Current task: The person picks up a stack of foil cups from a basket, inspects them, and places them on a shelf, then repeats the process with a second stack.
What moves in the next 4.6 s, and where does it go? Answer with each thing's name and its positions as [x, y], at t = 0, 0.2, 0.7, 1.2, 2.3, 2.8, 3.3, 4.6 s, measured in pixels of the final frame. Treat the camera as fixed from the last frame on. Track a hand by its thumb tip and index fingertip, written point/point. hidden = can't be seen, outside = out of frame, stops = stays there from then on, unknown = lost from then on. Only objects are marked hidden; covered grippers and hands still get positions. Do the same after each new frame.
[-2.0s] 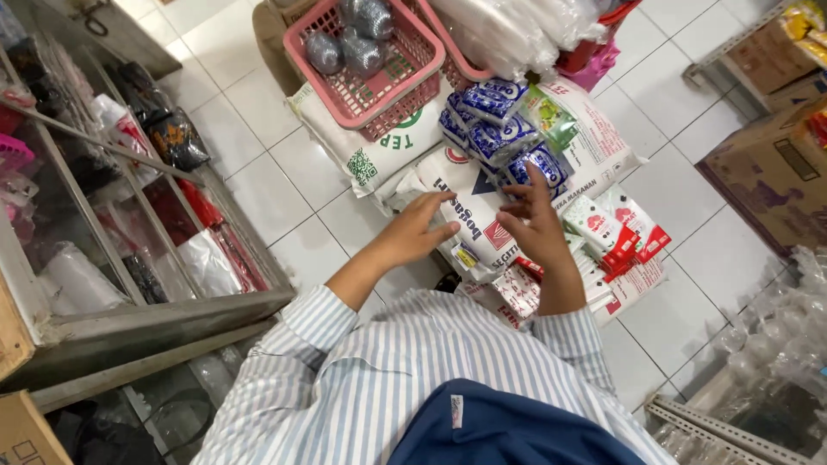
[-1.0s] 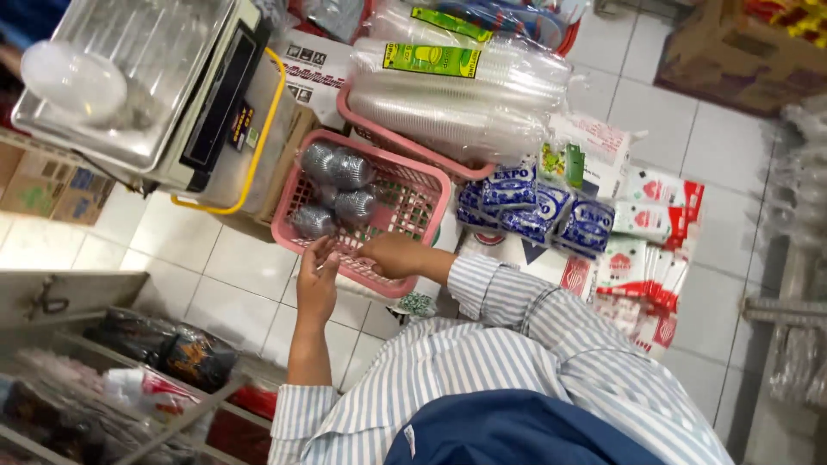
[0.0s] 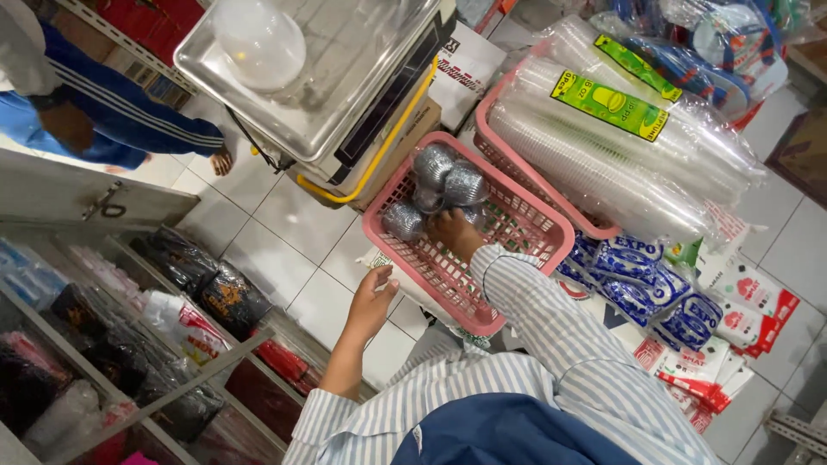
wrapped stack of foil cups: [464, 189] [465, 194] [495, 294] [633, 436] outside outside outside outside
left hand: [397, 282]/[392, 267] [410, 282]/[407, 264] [487, 280]/[482, 264] [630, 384]/[640, 391] outside outside outside outside
right hand: [445, 238]/[429, 224] [445, 240]/[443, 231] [524, 294]/[502, 267] [696, 455]/[690, 416] outside outside outside outside

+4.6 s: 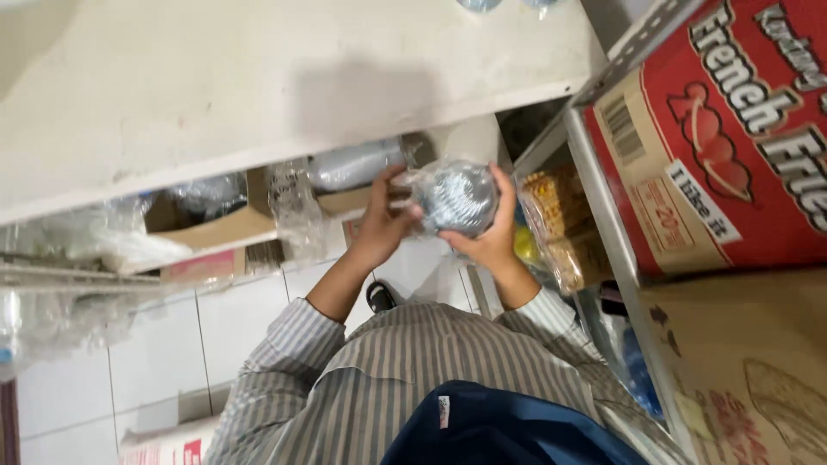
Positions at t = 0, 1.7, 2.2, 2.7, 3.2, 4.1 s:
wrapped stack of foil cups: [457, 198] outside outside outside hidden hidden
left hand: [422, 215]/[406, 172] outside [420, 59]/outside [297, 227]/[249, 193] outside outside

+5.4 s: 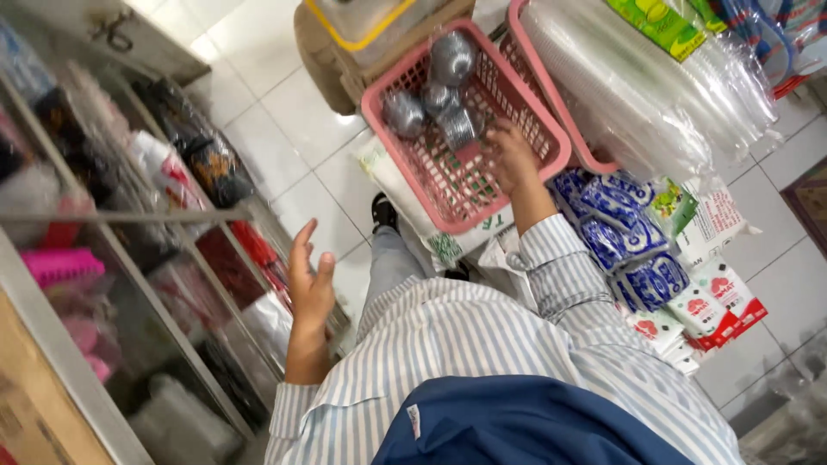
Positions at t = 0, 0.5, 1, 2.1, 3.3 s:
wrapped stack of foil cups: [457, 127] [467, 122] [477, 135] outside outside
left hand: [333, 251]/[315, 217] [352, 73]/[360, 61] [425, 104]/[435, 122] outside outside
right hand: [493, 132]/[493, 122] [447, 112]/[484, 112] [469, 138]/[500, 120] outside outside

